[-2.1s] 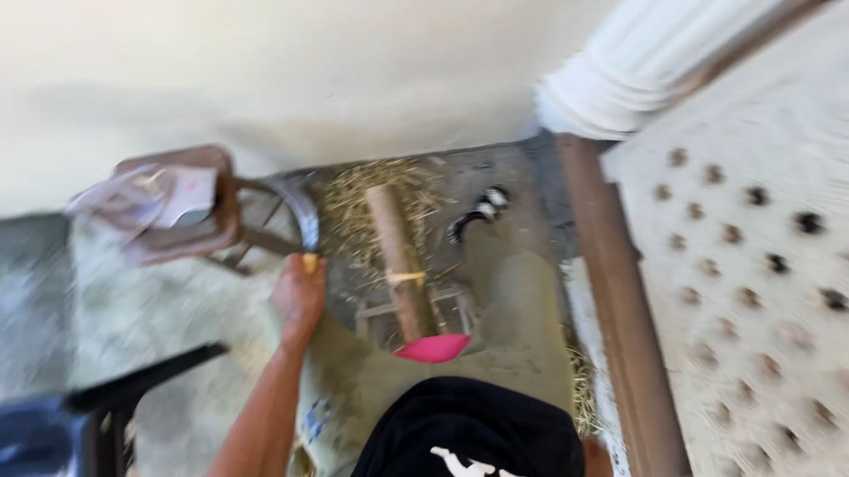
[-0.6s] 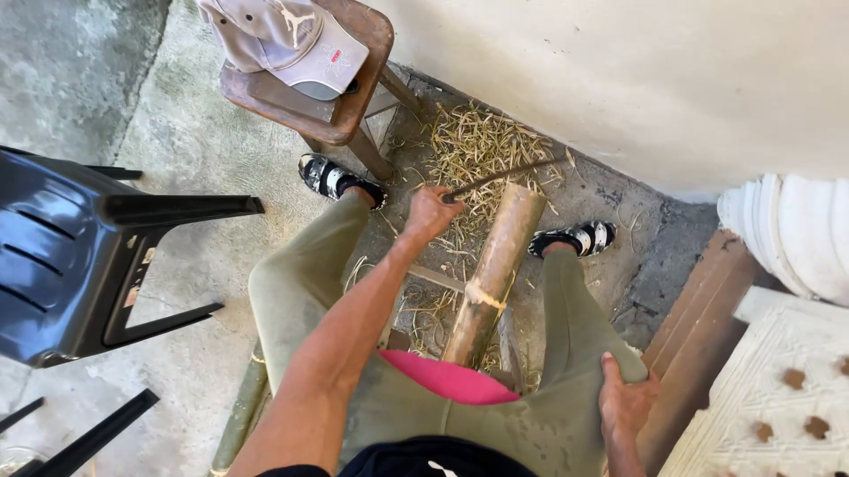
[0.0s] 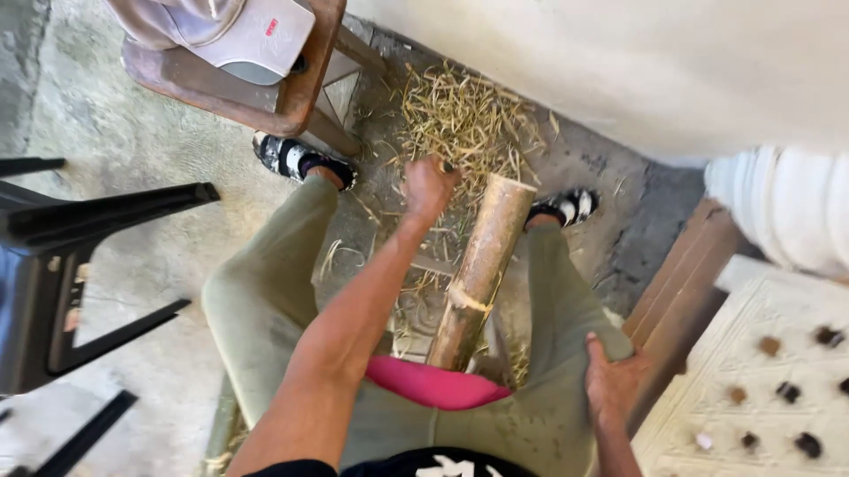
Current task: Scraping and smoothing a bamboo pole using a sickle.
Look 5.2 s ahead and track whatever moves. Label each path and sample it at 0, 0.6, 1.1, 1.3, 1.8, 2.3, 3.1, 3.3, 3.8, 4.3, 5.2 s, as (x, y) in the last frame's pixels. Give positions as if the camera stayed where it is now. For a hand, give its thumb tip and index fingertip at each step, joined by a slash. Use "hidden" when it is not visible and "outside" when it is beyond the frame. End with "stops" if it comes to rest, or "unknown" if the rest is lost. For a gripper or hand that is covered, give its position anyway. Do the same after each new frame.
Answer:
curved metal sickle: (467, 162) (486, 269) (496, 249) (519, 182) (483, 275) (512, 192) (516, 190) (509, 212) (497, 221) (482, 270) (497, 195)
left hand: (457, 178)/(447, 181) (451, 254)/(460, 242) (466, 215)/(465, 215) (479, 154)/(482, 157) (444, 251)/(447, 247) (470, 179)/(481, 172) (485, 160)/(484, 165) (479, 186)/(476, 192) (467, 188)/(465, 197) (452, 232)/(438, 246) (465, 165)/(458, 179)
right hand: (593, 340)/(640, 349) (568, 246)/(544, 250) (579, 233)/(556, 235) (607, 172)/(580, 179) (559, 253)/(539, 261) (596, 168)/(571, 176) (599, 176)/(575, 185) (588, 187)/(567, 197) (578, 189)/(558, 197) (550, 236)/(535, 241) (576, 150)/(558, 163)

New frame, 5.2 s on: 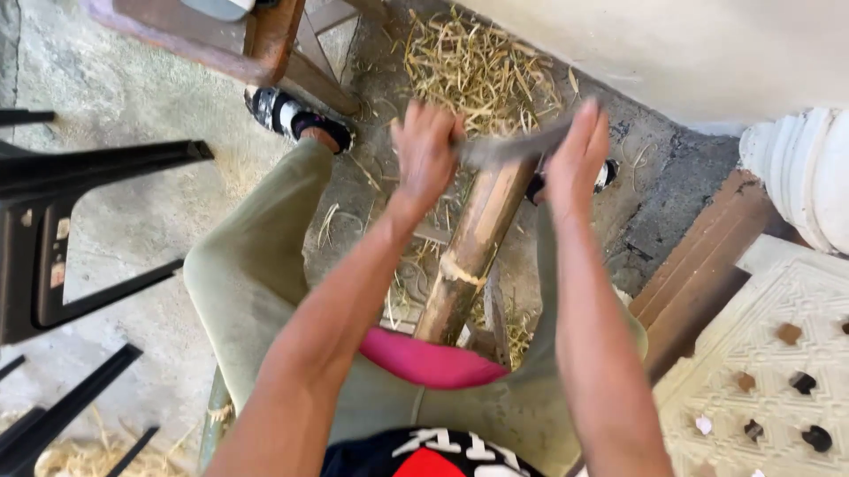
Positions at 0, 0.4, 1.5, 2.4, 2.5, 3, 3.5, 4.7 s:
curved metal sickle: (496, 152) (479, 233) (500, 151) (495, 169) (512, 126) (479, 215) (492, 158) (465, 239)
left hand: (462, 116)/(453, 132) (452, 198)/(438, 205) (485, 113)/(482, 121) (488, 119)/(482, 127) (499, 90)/(496, 100) (468, 174)/(469, 181) (482, 115)/(470, 129) (435, 198)/(424, 209)
right hand: (591, 102)/(568, 118) (557, 215)/(536, 224) (591, 138)/(565, 145) (580, 160)/(555, 166) (592, 129)/(564, 138) (552, 207)/(527, 216) (581, 141)/(554, 152) (546, 207)/(530, 214)

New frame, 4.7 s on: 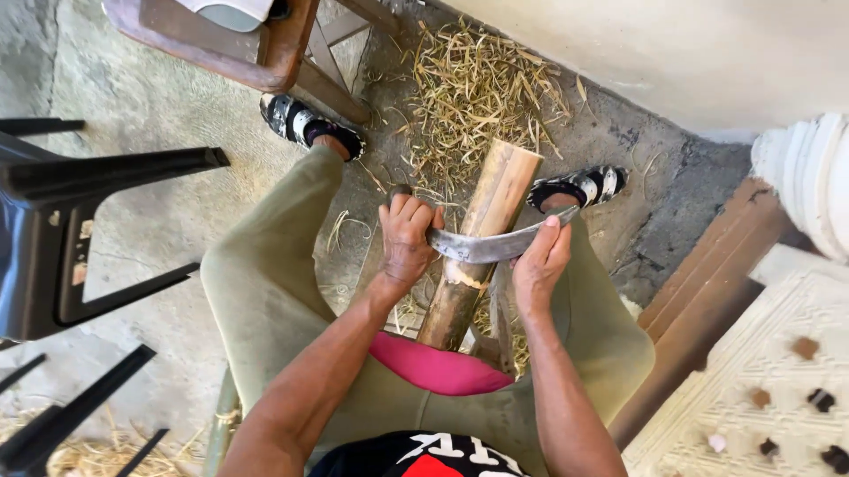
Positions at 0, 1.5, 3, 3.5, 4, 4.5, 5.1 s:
curved metal sickle: (474, 249) (487, 207) (464, 205) (473, 216) (483, 271) (520, 156) (482, 252)
left hand: (444, 209)/(433, 220) (452, 172)/(446, 185) (473, 239)/(481, 245) (447, 216)/(432, 229) (471, 228)/(453, 243) (504, 125)/(490, 130) (477, 203)/(460, 215)
right hand: (555, 218)/(539, 224) (571, 158)/(555, 169) (463, 232)/(505, 210) (561, 247)/(545, 236) (568, 251)/(538, 265) (625, 137)/(590, 154) (568, 234)/(538, 246)

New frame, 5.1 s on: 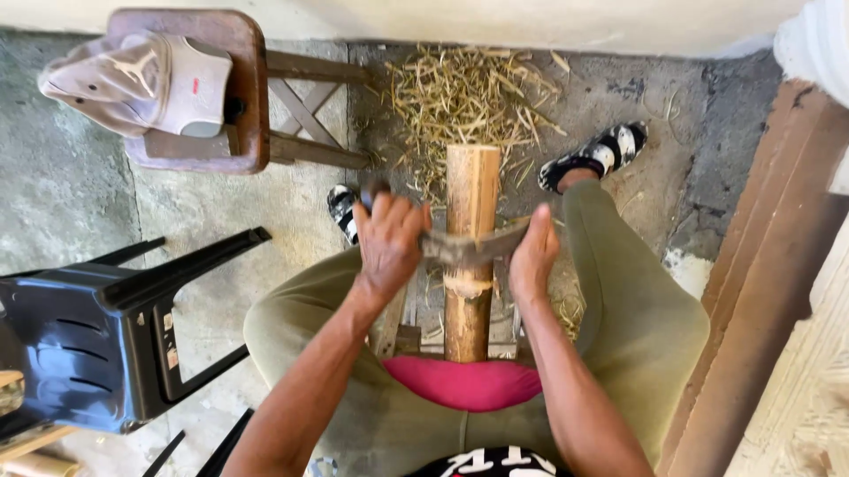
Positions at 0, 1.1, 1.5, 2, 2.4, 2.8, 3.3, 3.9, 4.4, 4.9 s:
curved metal sickle: (458, 249) (459, 243) (462, 198) (455, 255) (457, 255) (457, 163) (456, 217) (462, 261) (467, 203) (467, 175)
left hand: (429, 205)/(417, 221) (424, 204)/(420, 214) (429, 160)/(420, 174) (423, 217)/(411, 235) (411, 217)/(403, 236) (419, 144)/(410, 153) (414, 189)/(406, 205) (418, 233)/(412, 249) (429, 188)/(425, 201) (421, 161)/(422, 178)
right hand: (546, 206)/(523, 226) (543, 198)/(521, 214) (549, 159)/(527, 177) (538, 204)/(520, 218) (536, 207)/(522, 223) (543, 102)/(522, 128) (534, 154)/(519, 173) (527, 205)/(517, 216) (535, 137)/(521, 158) (529, 108)/(514, 127)

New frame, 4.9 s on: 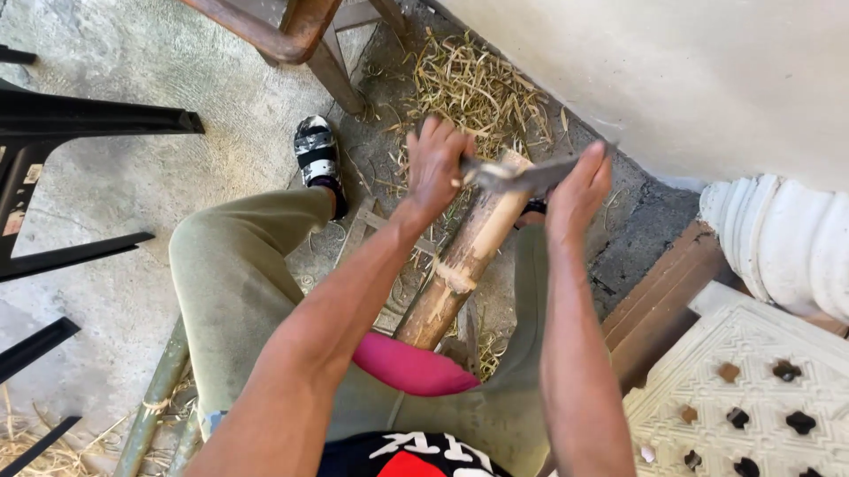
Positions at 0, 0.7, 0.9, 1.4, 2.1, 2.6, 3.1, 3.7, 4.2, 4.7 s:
curved metal sickle: (509, 179) (491, 196) (512, 162) (486, 202) (460, 182) (472, 195) (472, 267) (525, 171) (467, 263) (494, 214)
short thick bamboo pole: (468, 252) (468, 252) (468, 252) (468, 252) (465, 249) (487, 264) (499, 269) stops
left hand: (474, 144)/(464, 160) (459, 160)/(450, 175) (477, 140)/(465, 158) (456, 172)/(449, 191) (463, 214)/(465, 218) (450, 192)/(442, 203) (464, 228)/(449, 237) (504, 137)/(505, 135) (473, 217)/(455, 226) (499, 172)/(487, 181)
right hand: (598, 151)/(572, 159) (579, 157)/(555, 174) (603, 129)/(580, 148) (567, 162)/(549, 184) (455, 214)/(502, 209) (503, 240)/(500, 229) (543, 264)/(518, 271) (609, 164)/(581, 175) (545, 254)/(519, 267) (580, 202)/(549, 213)

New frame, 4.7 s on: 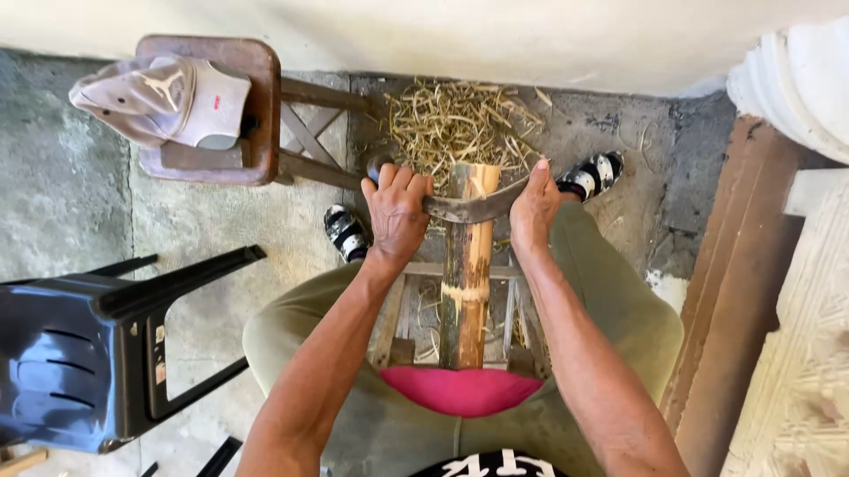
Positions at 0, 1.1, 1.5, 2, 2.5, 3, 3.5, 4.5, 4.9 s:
curved metal sickle: (459, 211) (457, 150) (458, 264) (460, 156) (455, 239) (459, 239) (459, 157) (468, 166) (455, 250)
left hand: (429, 176)/(423, 189) (422, 125)/(420, 138) (430, 227)/(425, 236) (428, 127)/(424, 140) (426, 203)/(417, 220) (427, 202)/(420, 213) (428, 129)/(420, 147) (420, 150)/(419, 154) (416, 221)/(410, 235)
right hand: (545, 161)/(527, 184) (546, 118)/(527, 141) (537, 229)/(519, 247) (544, 117)/(525, 139) (539, 197)/(520, 219) (537, 191)/(517, 208) (543, 110)/(527, 133) (547, 103)/(535, 133) (525, 194)/(511, 214)

